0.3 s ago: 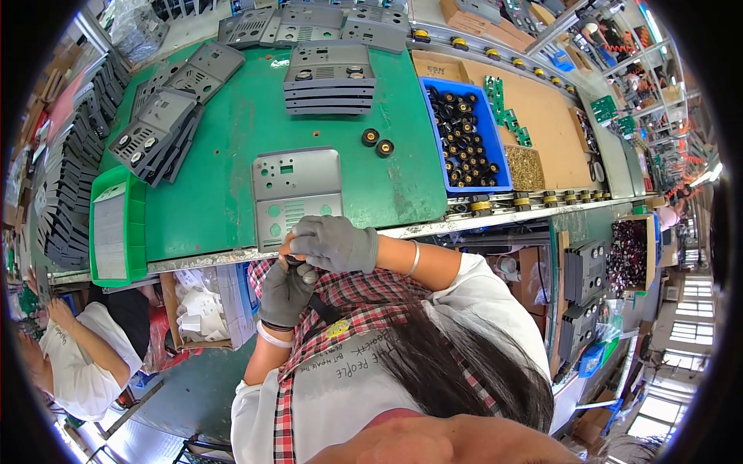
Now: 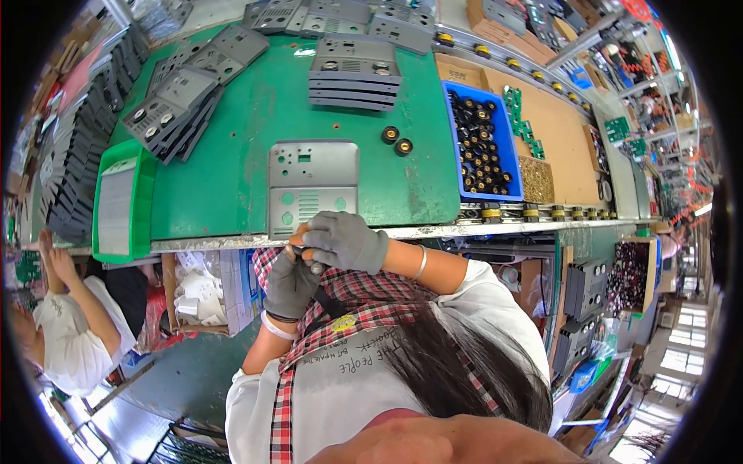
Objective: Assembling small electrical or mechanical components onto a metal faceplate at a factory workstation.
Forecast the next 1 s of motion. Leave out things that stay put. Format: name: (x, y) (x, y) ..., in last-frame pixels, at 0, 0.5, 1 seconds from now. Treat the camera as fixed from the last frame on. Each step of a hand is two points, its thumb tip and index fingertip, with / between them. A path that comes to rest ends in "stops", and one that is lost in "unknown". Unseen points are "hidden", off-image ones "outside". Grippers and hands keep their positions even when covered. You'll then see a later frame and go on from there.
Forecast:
grey metal faceplate with cutouts: (313, 190) (315, 209) (321, 221)
left hand: (285, 246)/(299, 235) (285, 261)/(296, 254) (269, 256)/(290, 237)
right hand: (309, 258)/(298, 241) (306, 220)/(300, 210) (306, 237)/(302, 227)

